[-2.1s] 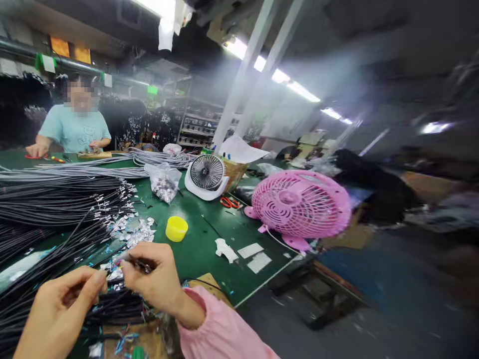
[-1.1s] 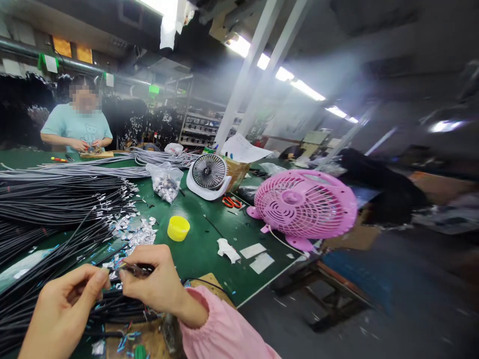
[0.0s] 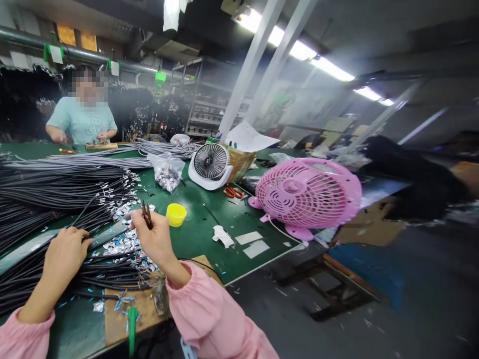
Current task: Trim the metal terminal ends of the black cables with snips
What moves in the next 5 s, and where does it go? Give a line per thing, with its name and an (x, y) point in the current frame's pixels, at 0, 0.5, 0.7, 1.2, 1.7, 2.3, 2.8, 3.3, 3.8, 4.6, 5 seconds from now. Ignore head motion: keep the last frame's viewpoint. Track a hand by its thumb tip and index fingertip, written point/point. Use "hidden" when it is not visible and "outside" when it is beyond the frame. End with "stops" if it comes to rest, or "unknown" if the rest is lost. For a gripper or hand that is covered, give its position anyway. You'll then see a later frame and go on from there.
small dark snips: (147, 216) (138, 220) (139, 221) (138, 225) (132, 234) (135, 235) (145, 232) (136, 242) (131, 241) (127, 258) (132, 244)
black cable: hidden (87, 233) (99, 225) (106, 233) (100, 235) (104, 234) (98, 248) (109, 242) (108, 243) (110, 248) (101, 238)
left hand: (93, 241)/(89, 231) (102, 234)/(97, 225) (115, 223)/(112, 215) (115, 230)/(119, 220) (110, 228)/(99, 253) (115, 236)/(111, 240) (102, 245)/(101, 254) (104, 248)/(116, 245) (102, 244)/(110, 246) (114, 247)/(115, 255) (102, 237)/(101, 243)
right hand: (130, 211)/(124, 227) (122, 216)/(129, 237) (124, 215)/(127, 236) (119, 224)/(116, 227) (111, 232)/(106, 231) (117, 228)/(119, 246) (124, 225)/(137, 242) (119, 236)/(114, 241) (116, 238)/(113, 229) (123, 239)/(121, 245) (118, 234)/(117, 239)

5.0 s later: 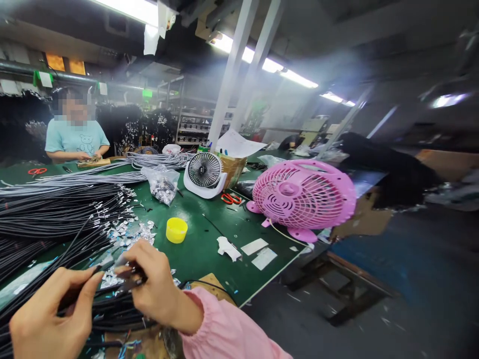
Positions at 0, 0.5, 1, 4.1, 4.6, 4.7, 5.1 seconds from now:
small dark snips: (132, 274) (141, 260) (142, 256) (139, 274) (133, 270) (131, 278) (133, 276)
black cable: (96, 272) (106, 276) (100, 282) (97, 274) (94, 284) stops
left hand: (97, 272)/(96, 278) (115, 280)/(110, 294) (108, 274)/(103, 295) unknown
right hand: (116, 264)/(114, 270) (121, 270)/(129, 280) (127, 252)/(115, 253) (110, 274)/(107, 276) (100, 278)/(112, 282) (94, 282)/(109, 293) (102, 284)/(121, 295)

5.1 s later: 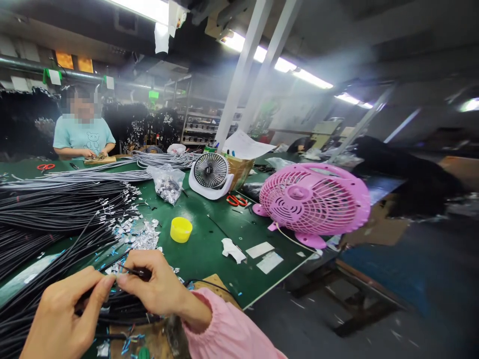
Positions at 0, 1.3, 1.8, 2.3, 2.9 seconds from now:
small dark snips: (138, 272) (180, 227) (147, 264) (148, 269) (145, 260)
black cable: (103, 279) (115, 279) (110, 272) (112, 273) (112, 282)
right hand: (109, 278)/(126, 290) (148, 232)/(155, 254) (126, 266)/(141, 277) (125, 267)/(124, 268) (113, 280)/(126, 287)

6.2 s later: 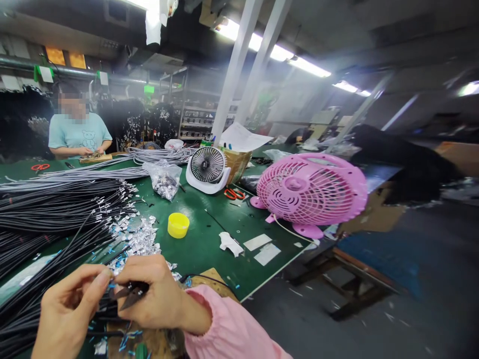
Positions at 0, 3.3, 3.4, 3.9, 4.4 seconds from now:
small dark snips: (132, 292) (139, 279) (132, 282) (125, 298) (143, 272)
right hand: (102, 301)/(120, 303) (102, 299)/(121, 285) (98, 304)/(118, 292) (106, 280)/(129, 294) (110, 271)/(127, 285)

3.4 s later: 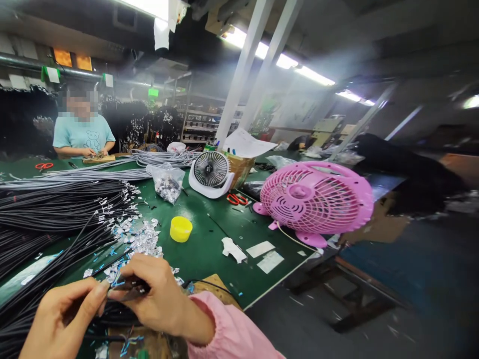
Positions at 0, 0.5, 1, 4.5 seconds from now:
small dark snips: (135, 285) (128, 302) (145, 275) (153, 262)
black cable: (105, 289) (111, 285) (114, 282) (119, 283)
right hand: (100, 308)/(120, 296) (109, 283)/(131, 297) (112, 273)/(130, 288) (130, 270)/(133, 277)

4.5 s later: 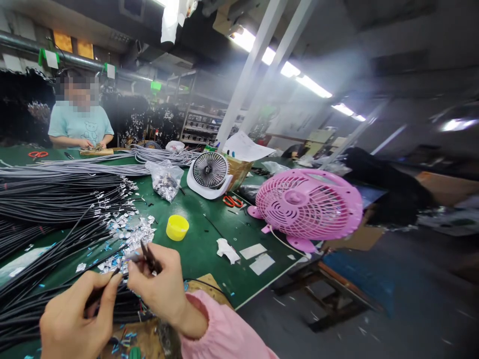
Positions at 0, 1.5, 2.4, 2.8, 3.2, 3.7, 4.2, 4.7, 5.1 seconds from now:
small dark snips: (149, 258) (159, 239) (109, 291) (129, 252) (134, 248) (139, 258) (138, 262) (137, 256) (134, 255)
black cable: (114, 278) (102, 271) hidden hidden hidden hidden hidden hidden hidden
black cable: hidden hidden (72, 233) (96, 244) (94, 249) (100, 254) (96, 258) (102, 263) (104, 269)
left hand: (117, 275)/(117, 292) (108, 248)/(100, 276) (87, 233)/(81, 219) (96, 242)/(103, 243) (93, 253)/(102, 234) (98, 256)/(107, 252) (102, 251)/(101, 275) (96, 264)/(106, 267) (110, 261)/(113, 279)
right hand: (125, 265)/(128, 272) (133, 230)/(132, 260) (112, 283)/(113, 291) (105, 255)/(106, 260) (117, 244)/(109, 236) (116, 247)/(114, 270) (112, 252)/(112, 273) (118, 263)/(122, 276) (116, 268)/(121, 278)

